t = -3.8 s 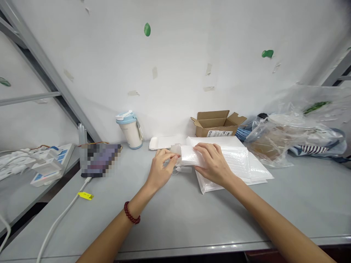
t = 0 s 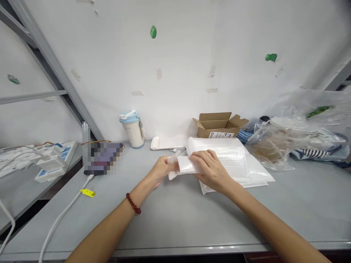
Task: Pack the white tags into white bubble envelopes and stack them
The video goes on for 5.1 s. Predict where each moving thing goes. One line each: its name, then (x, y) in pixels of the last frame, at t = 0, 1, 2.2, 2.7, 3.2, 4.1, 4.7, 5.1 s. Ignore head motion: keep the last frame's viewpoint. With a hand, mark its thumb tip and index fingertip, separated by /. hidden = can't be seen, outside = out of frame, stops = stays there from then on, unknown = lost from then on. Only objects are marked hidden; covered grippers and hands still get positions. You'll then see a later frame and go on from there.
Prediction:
white bubble envelope: (207, 161) (207, 159) (224, 142) (219, 141) stops
white bubble envelope: (170, 142) (170, 142) (170, 142) (170, 142) (171, 137) (169, 131) (212, 155) (211, 164)
left hand: (184, 166)/(182, 165) (181, 158)/(181, 161) (194, 145)/(193, 147) (163, 145)/(164, 148) (162, 141)/(162, 142) (154, 145)/(157, 141) (172, 153)/(169, 140) (182, 162)/(181, 166)
right hand: (195, 165)/(189, 159) (197, 163)/(187, 159) (210, 149)/(209, 146) (226, 151)/(208, 142) (220, 147)/(209, 142) (202, 152)/(214, 129) (208, 159)/(194, 144) (195, 177)/(186, 153)

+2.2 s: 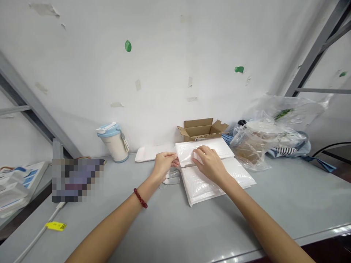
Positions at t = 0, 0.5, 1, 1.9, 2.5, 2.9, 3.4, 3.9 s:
white bubble envelope: (156, 152) (156, 152) (156, 147) (150, 144) (196, 164) (195, 173) (201, 169) (206, 166)
left hand: (178, 154)/(178, 156) (148, 156)/(150, 159) (147, 153)/(147, 154) (134, 161)/(137, 156) (153, 167)/(150, 153) (166, 175)/(166, 178) (157, 167)/(158, 174) (161, 183)/(162, 187)
right hand: (194, 157)/(193, 154) (210, 157)/(192, 149) (204, 154)/(194, 149) (186, 161)/(194, 139) (192, 168)/(178, 154) (181, 188)/(170, 165) (184, 177)/(177, 157) (185, 167)/(181, 157)

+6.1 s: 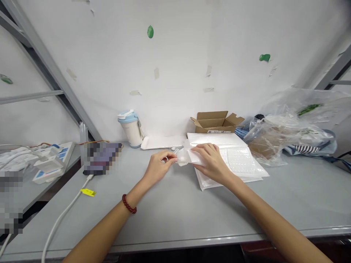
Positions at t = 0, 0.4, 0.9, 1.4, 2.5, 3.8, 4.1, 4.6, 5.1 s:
white bubble envelope: (218, 159) (220, 159) (218, 159) (216, 158) (214, 157) (232, 163) stops
left hand: (176, 158)/(178, 160) (183, 164)/(185, 162) (184, 172)/(189, 171) (183, 162)/(180, 168) (176, 161)/(182, 156) (203, 173)/(197, 184) (198, 168)/(198, 173) (152, 152)/(157, 149) (150, 150)/(153, 140)
right hand: (192, 161)/(191, 151) (192, 164)/(188, 154) (191, 165)/(187, 157) (190, 165)/(187, 155) (199, 159)/(188, 160) (201, 152)/(204, 157) (198, 152)/(201, 151) (201, 152)/(203, 154) (201, 151)/(202, 154)

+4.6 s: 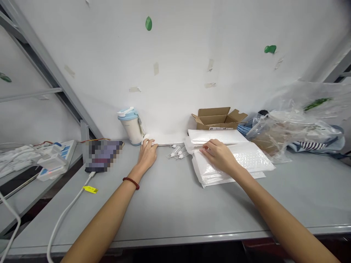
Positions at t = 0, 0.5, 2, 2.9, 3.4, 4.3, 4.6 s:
white bubble envelope: (165, 138) (163, 138) (208, 151) (225, 153) (223, 154) (226, 151) (227, 151)
left hand: (153, 150)/(158, 147) (151, 148)/(154, 138) (182, 154)/(184, 154) (170, 157)/(168, 156) (161, 145)/(162, 148) (175, 156)/(178, 154) (180, 160)/(180, 160)
right hand: (202, 150)/(204, 152) (202, 149)/(204, 151) (198, 159)/(191, 146) (204, 152)/(203, 140) (199, 156)/(200, 142) (203, 150)/(204, 138) (204, 148)/(206, 137)

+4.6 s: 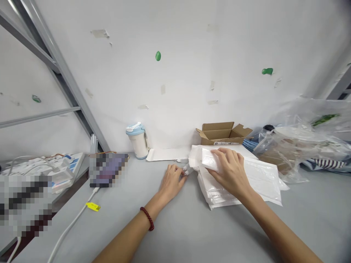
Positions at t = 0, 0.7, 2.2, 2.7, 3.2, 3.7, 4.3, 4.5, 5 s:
white bubble envelope: (235, 169) (230, 174) (215, 179) (209, 172) (224, 170) (232, 172) (243, 171) (240, 168) (243, 167)
left hand: (186, 177)/(185, 176) (179, 168)/(180, 173) (190, 182)/(184, 184) (184, 169)/(185, 173) (180, 166)/(184, 169) (189, 174)/(195, 171) (209, 174)/(198, 169) (208, 173)/(199, 171) (169, 161)/(170, 160)
right hand: (210, 165)/(211, 153) (206, 171)/(203, 159) (197, 186)/(192, 174) (204, 180)/(190, 176) (209, 174)/(197, 173) (208, 174)/(199, 174) (214, 162)/(209, 158) (212, 163)/(208, 158) (213, 165)/(206, 160)

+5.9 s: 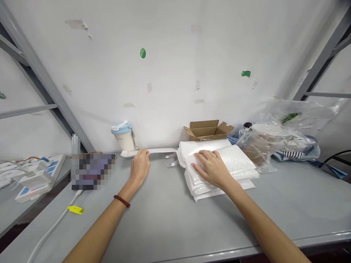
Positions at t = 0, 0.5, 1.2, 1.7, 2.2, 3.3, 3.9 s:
white bubble envelope: (152, 152) (152, 144) (189, 156) (208, 169) (209, 156) (210, 157) (206, 163)
white tag with string: (173, 164) (173, 164) (173, 164) (173, 164) (173, 164) (169, 158) (166, 156)
left hand: (147, 153)/(151, 155) (152, 155)/(155, 152) (161, 157)/(157, 151) (179, 167)/(180, 164) (163, 158)/(165, 162) (165, 160)/(165, 158) (158, 154)/(162, 155)
right hand: (194, 163)/(196, 158) (195, 159)/(196, 144) (203, 162)/(186, 155) (190, 182)/(183, 156) (202, 162)/(198, 148) (199, 162)/(193, 150) (194, 167)/(182, 156)

